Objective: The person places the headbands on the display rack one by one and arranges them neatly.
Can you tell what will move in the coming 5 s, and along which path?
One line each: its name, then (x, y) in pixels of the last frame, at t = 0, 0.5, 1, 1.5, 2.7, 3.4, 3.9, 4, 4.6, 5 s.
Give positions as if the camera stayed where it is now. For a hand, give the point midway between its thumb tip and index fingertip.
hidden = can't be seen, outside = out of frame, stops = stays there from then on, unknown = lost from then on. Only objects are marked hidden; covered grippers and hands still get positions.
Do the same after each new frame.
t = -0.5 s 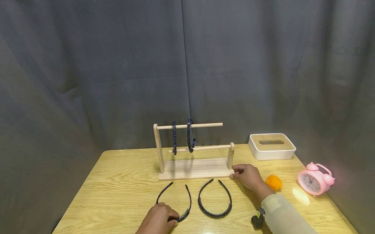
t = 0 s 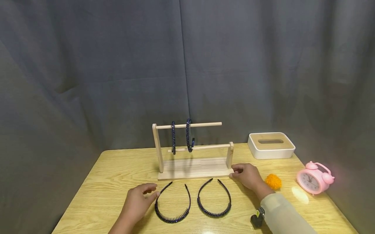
black toothed headband: (214, 200) (214, 200) (214, 200) (214, 200) (214, 200) (215, 201) (222, 187) (228, 184) (257, 150) (249, 138)
left hand: (162, 186) (157, 169) (163, 172) stops
right hand: (229, 168) (229, 168) (229, 168) (229, 168) (212, 213) (212, 213) (226, 190) (231, 183) (260, 144) (253, 129)

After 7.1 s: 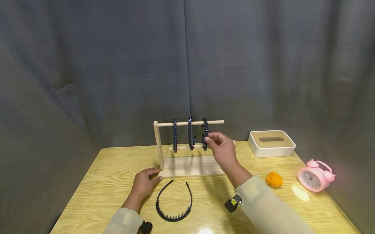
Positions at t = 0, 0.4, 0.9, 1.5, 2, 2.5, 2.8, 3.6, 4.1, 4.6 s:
black toothed headband: (174, 203) (174, 203) (174, 203) (174, 203) (172, 203) (175, 203) (200, 188) (244, 144) (232, 135) (219, 133)
right hand: (205, 136) (206, 137) (208, 138) (177, 189) (173, 216) (179, 213) (203, 197) (247, 145) (234, 133) (220, 133)

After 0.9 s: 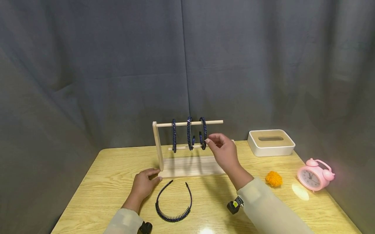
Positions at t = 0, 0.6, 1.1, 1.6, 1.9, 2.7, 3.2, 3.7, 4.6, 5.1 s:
black toothed headband: (173, 203) (173, 203) (172, 203) (175, 203) (199, 188) (243, 144) (231, 135) (218, 133) stops
right hand: (207, 138) (177, 190) (173, 216) (179, 214) (203, 197) (246, 145) (233, 133) (219, 133) (215, 132) (216, 133)

